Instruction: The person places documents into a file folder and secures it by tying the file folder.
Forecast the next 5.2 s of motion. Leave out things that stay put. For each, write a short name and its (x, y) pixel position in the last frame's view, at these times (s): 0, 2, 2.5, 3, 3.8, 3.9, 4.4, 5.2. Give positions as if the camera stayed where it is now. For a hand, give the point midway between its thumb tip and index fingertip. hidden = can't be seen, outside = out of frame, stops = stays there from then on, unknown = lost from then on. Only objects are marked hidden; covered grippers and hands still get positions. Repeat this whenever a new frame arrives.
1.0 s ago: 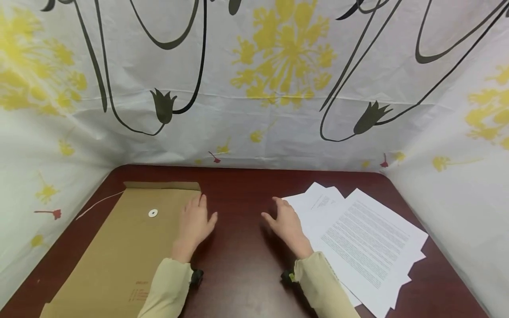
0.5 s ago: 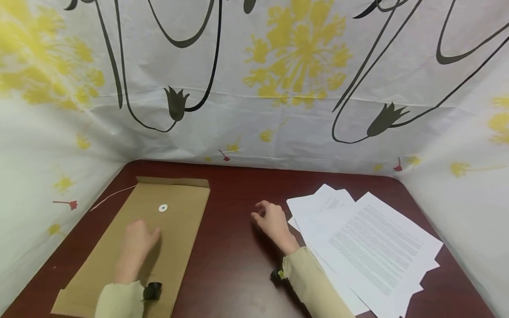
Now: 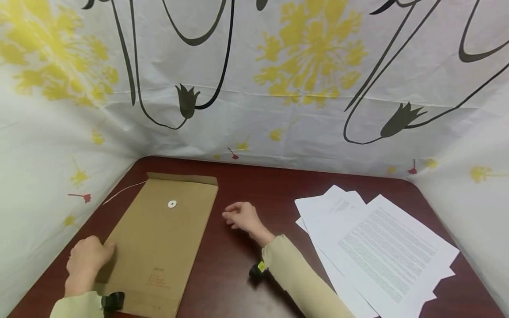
brown string-tie file envelope: (158, 234) (192, 222) (212, 219) (225, 225) (234, 230) (233, 230) (233, 231) (232, 234)
left hand: (112, 246) (146, 218) (171, 205) (193, 197) (215, 191) (217, 190) (221, 188) (221, 193)
right hand: (229, 212) (241, 214) (259, 223) (268, 240) (260, 268) (259, 270) (249, 277) (247, 279)

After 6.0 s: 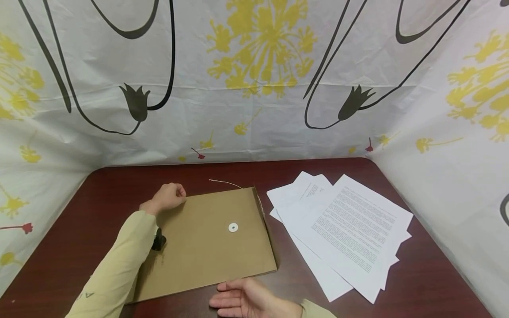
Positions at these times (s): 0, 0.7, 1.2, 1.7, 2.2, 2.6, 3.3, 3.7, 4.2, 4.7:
brown string-tie file envelope: (204, 239) (204, 239) (204, 239) (204, 238) (202, 238) (200, 235) (195, 240) (192, 244) stops
left hand: (189, 199) (203, 203) (247, 220) (269, 236) (267, 232) (251, 224) (248, 228) (256, 233) (261, 239) (283, 220)
right hand: (224, 287) (265, 238) (276, 221) (282, 226) (283, 228) (283, 228) (281, 230) (278, 234) (293, 238) (340, 246)

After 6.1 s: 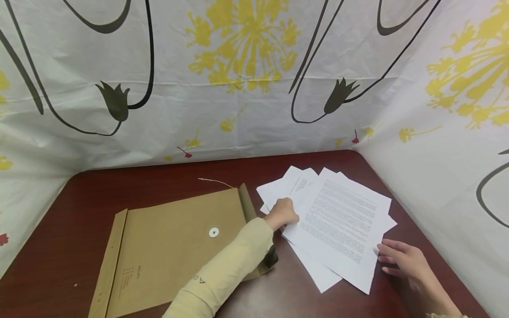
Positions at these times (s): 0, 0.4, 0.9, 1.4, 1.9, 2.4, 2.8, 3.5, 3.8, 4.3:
white printed text document: (343, 221) (342, 222) (342, 219) (334, 212) (310, 204) (287, 206) (274, 210) (267, 211) (266, 218) (262, 228)
left hand: (296, 217) (297, 223) (300, 223) (294, 225) (274, 225) (251, 233) (238, 238) (223, 218) (221, 217) (218, 217)
right hand: (386, 243) (384, 242) (384, 233) (379, 220) (354, 210) (331, 207) (318, 210) (311, 230) (317, 224) (329, 218)

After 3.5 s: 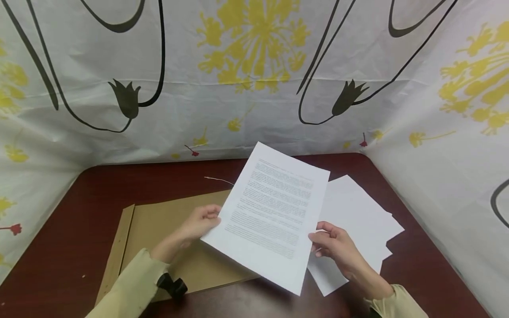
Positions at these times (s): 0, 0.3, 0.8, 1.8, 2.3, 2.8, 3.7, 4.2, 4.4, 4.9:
white printed text document: (271, 211) (270, 218) (265, 228) (274, 216) (273, 216) (269, 218) (295, 212) (316, 204) (322, 200) (318, 198)
left hand: (228, 217) (225, 216) (222, 216) (222, 212) (222, 214) (218, 211) (238, 211) (243, 221) (247, 222) (251, 226)
right hand: (315, 232) (322, 226) (334, 221) (341, 222) (338, 228) (330, 241) (357, 221) (381, 212) (385, 209) (387, 207)

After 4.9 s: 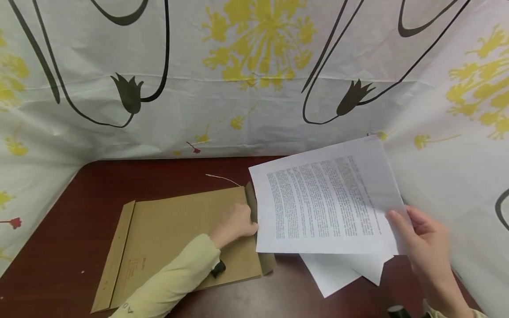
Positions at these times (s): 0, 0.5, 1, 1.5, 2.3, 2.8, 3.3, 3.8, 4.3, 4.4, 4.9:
white printed text document: (322, 199) (325, 202) (311, 207) (307, 213) (289, 216) (271, 218) (262, 220) (258, 221) stops
right hand: (392, 211) (396, 211) (378, 216) (371, 215) (349, 217) (325, 221) (310, 223) (297, 225) (282, 227) (281, 228) (273, 226)

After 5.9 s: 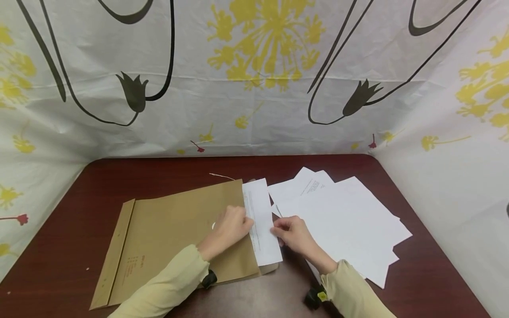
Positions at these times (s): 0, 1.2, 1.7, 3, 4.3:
right hand: (275, 231) (273, 229) (266, 230) (251, 232) (309, 232)

